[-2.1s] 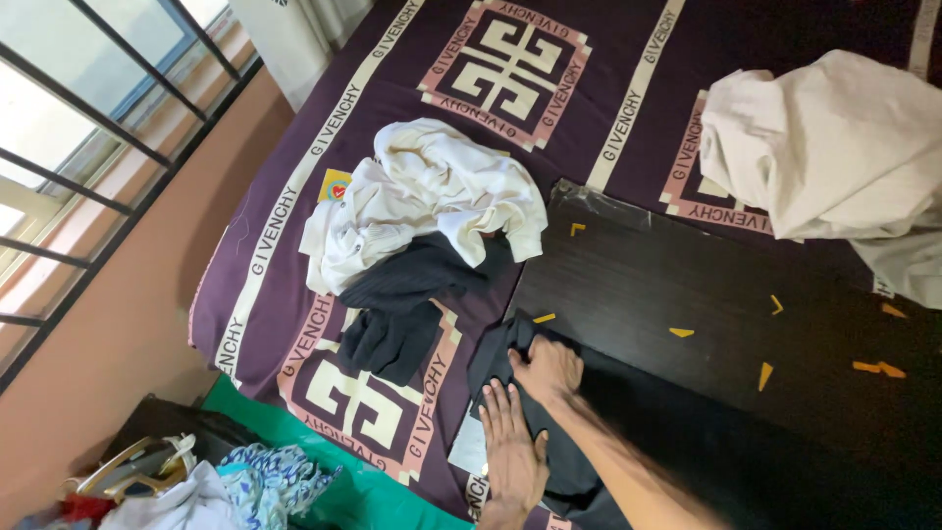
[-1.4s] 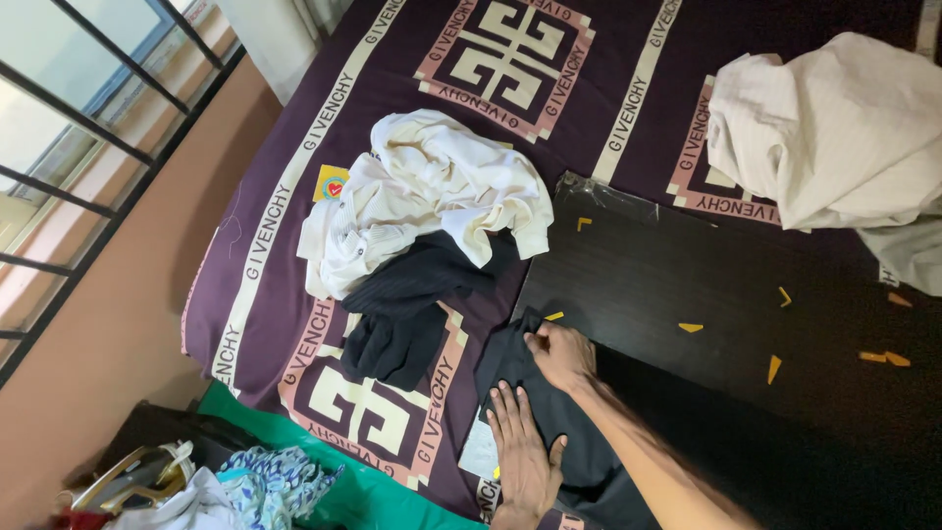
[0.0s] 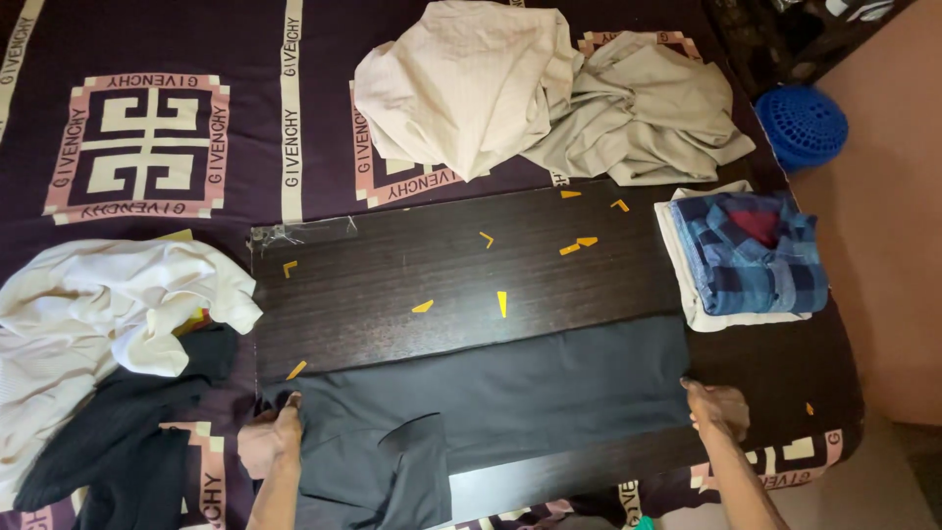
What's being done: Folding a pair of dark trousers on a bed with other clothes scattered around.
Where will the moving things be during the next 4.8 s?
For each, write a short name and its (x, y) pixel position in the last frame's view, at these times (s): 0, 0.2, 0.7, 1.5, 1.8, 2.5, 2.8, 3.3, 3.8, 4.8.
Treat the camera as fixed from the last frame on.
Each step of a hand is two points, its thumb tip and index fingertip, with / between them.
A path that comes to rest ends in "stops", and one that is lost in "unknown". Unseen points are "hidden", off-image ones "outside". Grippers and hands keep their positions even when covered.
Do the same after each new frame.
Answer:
left hand: (296, 397)/(279, 417) (294, 392)/(279, 408) (288, 388)/(280, 400) (279, 388)/(277, 402) (288, 389)/(278, 419) (282, 375)/(282, 379) (271, 389)/(245, 380) (431, 381)/(409, 338) (372, 375)/(320, 334) (475, 390)/(462, 353)
right hand: (686, 381)/(698, 395) (679, 391)/(680, 411) (701, 375)/(693, 378) (674, 337)/(687, 343) (658, 323)/(683, 333) (656, 316)/(676, 318) (657, 320)/(679, 324) (491, 365)/(500, 331) (473, 375)/(483, 331) (670, 390)/(664, 408)

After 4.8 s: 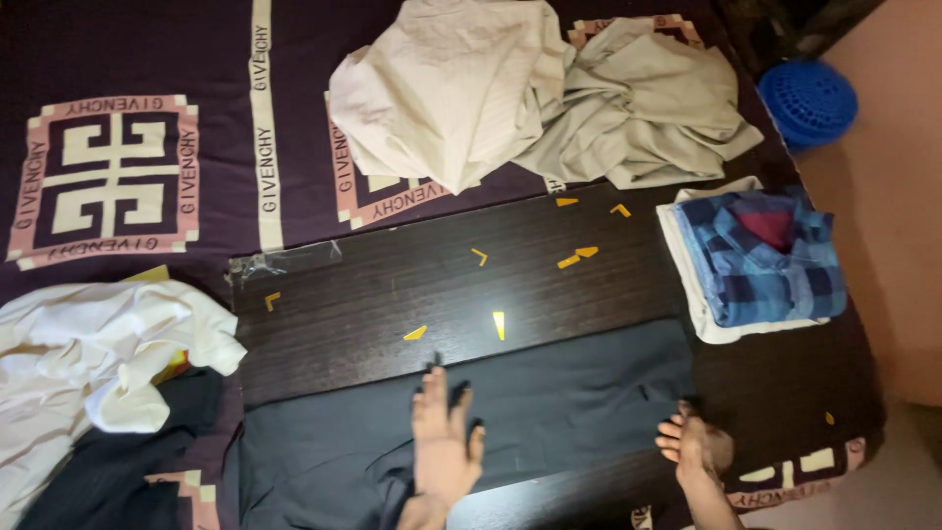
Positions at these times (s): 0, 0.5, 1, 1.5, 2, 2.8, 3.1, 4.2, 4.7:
dark trousers: (474, 420) (472, 413) (479, 418) (479, 417) (479, 425) (461, 433) (457, 438) (471, 424) (471, 423)
left hand: (472, 427)/(456, 387) (517, 429)/(488, 375) (524, 434)/(488, 374) (527, 440)/(488, 372) (521, 441)/(484, 378) (400, 523)/(362, 491) outside/(361, 488) (364, 458)/(323, 419) (333, 441)/(277, 419)
right hand: (680, 400)/(674, 417) (666, 385)/(665, 388) (698, 398)/(712, 391) (534, 402)/(549, 358) (632, 368)/(665, 334) (430, 467)/(410, 435) (469, 458)/(457, 423) (523, 378)/(527, 368) (526, 386)/(535, 370)

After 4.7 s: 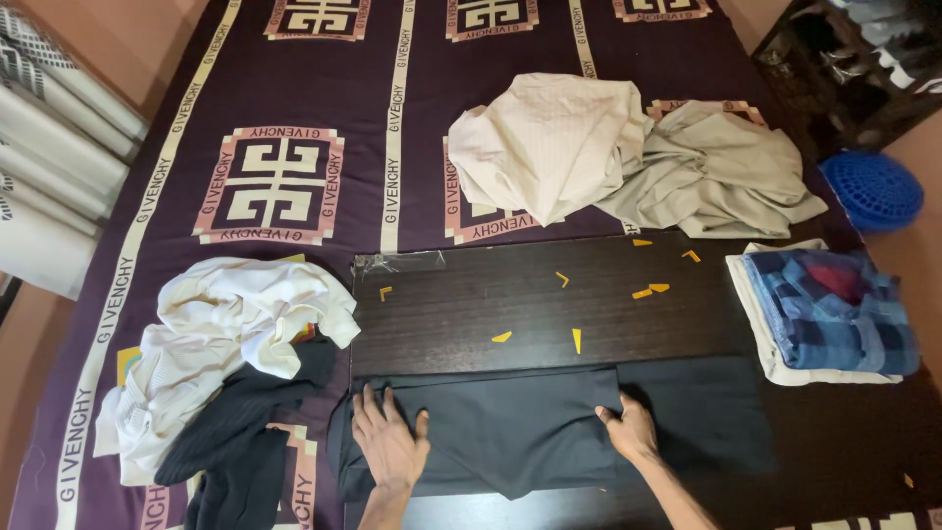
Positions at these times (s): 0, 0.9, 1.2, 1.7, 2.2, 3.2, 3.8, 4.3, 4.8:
left hand: (429, 416)/(388, 388) (420, 400)/(410, 382) (399, 407)/(398, 395) (416, 427)/(401, 397) (445, 423)/(405, 387) (458, 430)/(385, 391) (480, 463)/(459, 418) (500, 484)/(465, 421) (492, 471)/(467, 422)
right hand: (598, 408)/(607, 395) (593, 406)/(597, 408) (588, 407)/(591, 405) (587, 406)/(606, 419) (609, 409)/(617, 413) (555, 423)/(571, 378) (504, 493)/(510, 472) (526, 510)/(512, 494) (514, 495)/(522, 481)

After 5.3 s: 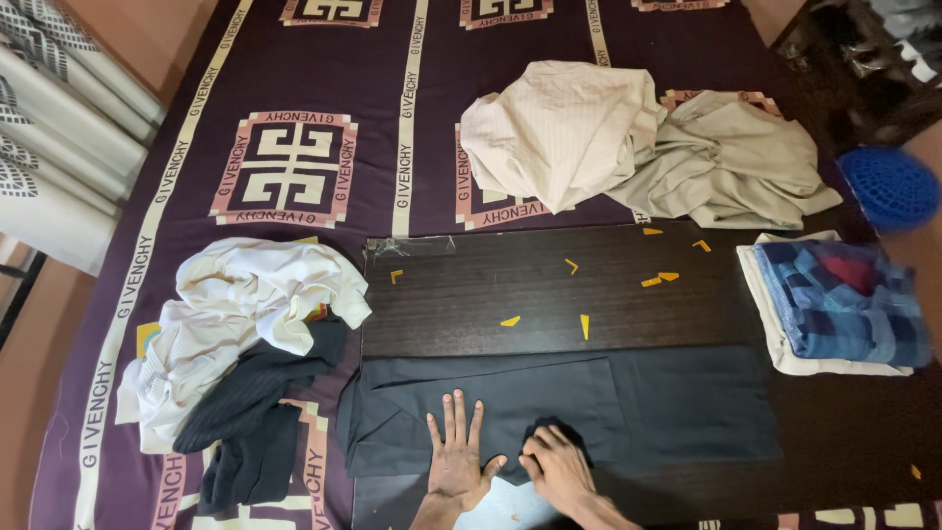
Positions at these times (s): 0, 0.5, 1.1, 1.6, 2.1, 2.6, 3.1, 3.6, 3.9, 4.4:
left hand: (506, 457)/(475, 402) (498, 446)/(476, 399) (501, 451)/(476, 399) (519, 480)/(474, 400) (514, 475)/(470, 403) (514, 462)/(465, 397) (471, 419)/(419, 374) (495, 430)/(454, 383) (508, 438)/(468, 389) (517, 453)/(474, 396)
right hand: (522, 464)/(532, 457) (508, 480)/(508, 458) (513, 458)/(517, 456) (568, 427)/(582, 380) (605, 405)/(621, 410) (606, 408)/(620, 409) (610, 403)/(623, 410) (613, 406)/(624, 395) (572, 420)/(585, 376) (724, 406)/(771, 398)

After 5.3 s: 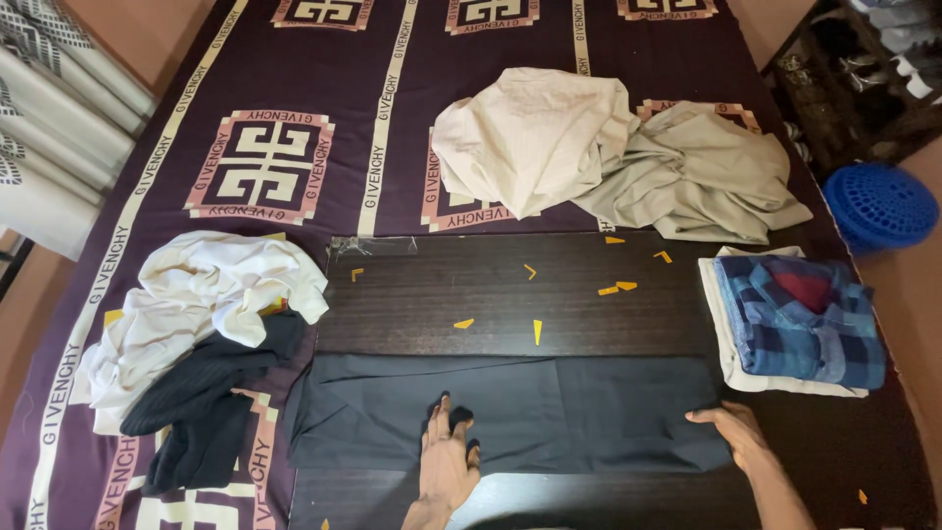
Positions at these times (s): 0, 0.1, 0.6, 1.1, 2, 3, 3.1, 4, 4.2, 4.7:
dark trousers: (511, 414) (509, 414) (447, 410) (444, 412) (437, 410) (440, 412) (436, 410) stops
left hand: (472, 451)/(467, 418) (474, 447)/(470, 417) (487, 386)/(500, 397) (506, 420)/(488, 395) (487, 412)/(487, 407) (469, 427)/(469, 398) (453, 426)/(452, 401) (451, 425)/(442, 406) (450, 426)/(442, 405) (466, 420)/(452, 386)
right hand: (690, 419)/(706, 410) (686, 417)/(692, 407) (518, 425)/(525, 387) (579, 445)/(576, 431) (517, 437)/(521, 436) (609, 431)/(604, 422) (602, 429)/(600, 419) (524, 418)/(538, 373) stops

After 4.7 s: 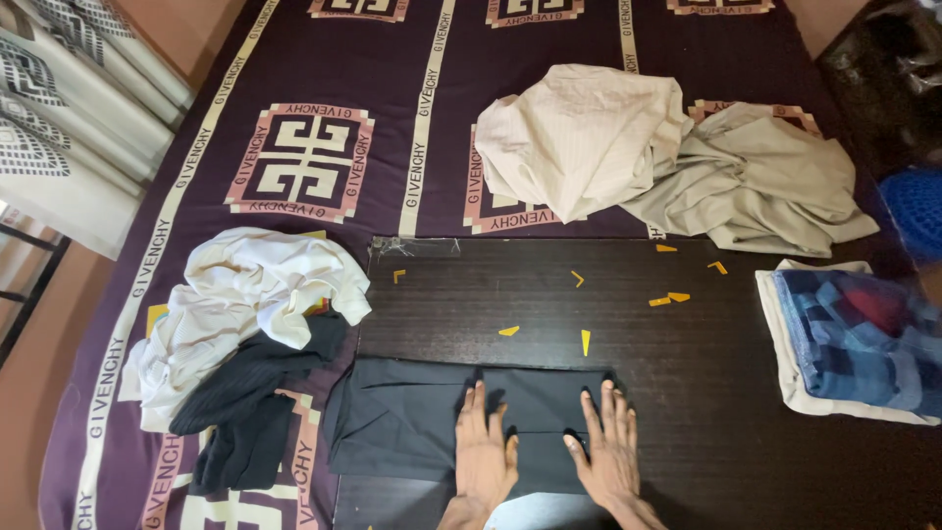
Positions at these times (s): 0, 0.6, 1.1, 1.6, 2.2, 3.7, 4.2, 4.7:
left hand: (511, 440)/(496, 403) (539, 457)/(514, 396) stops
right hand: (566, 435)/(588, 390) (557, 442)/(579, 390) (609, 392)/(597, 379) (596, 396)/(589, 389) (600, 389)/(590, 384) (603, 394)/(593, 387) (607, 387)/(594, 380) (621, 383)/(607, 378)

